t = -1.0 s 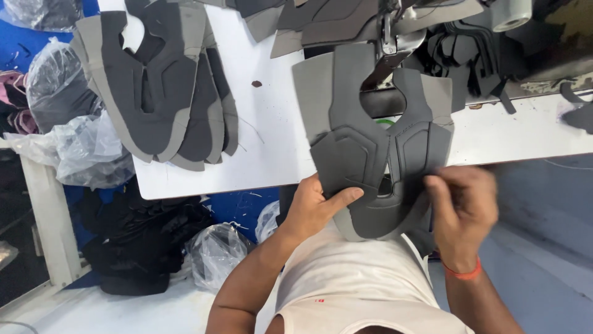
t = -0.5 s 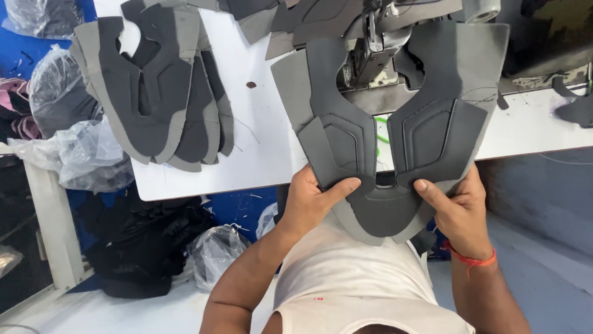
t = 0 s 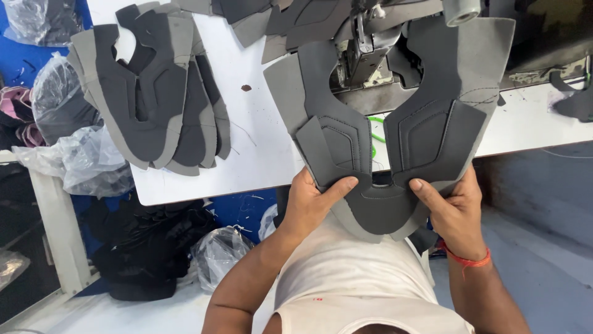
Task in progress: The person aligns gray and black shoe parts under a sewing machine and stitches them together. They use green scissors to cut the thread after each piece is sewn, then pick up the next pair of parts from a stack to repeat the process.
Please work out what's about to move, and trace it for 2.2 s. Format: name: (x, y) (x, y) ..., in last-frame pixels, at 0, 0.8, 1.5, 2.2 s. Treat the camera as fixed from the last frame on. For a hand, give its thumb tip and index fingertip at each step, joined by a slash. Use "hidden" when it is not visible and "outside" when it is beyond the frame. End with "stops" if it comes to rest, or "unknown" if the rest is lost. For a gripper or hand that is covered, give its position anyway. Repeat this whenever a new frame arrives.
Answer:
gray and black stitched shoe upper: (391, 141) (391, 139) (359, 147) (384, 141)
left hand: (353, 181)/(350, 167) (352, 179)/(344, 161) (355, 190)/(351, 170) (366, 201)/(364, 178)
right hand: (416, 181)/(432, 155) (413, 181)/(431, 157) (420, 173)/(425, 146) (392, 198)/(398, 184)

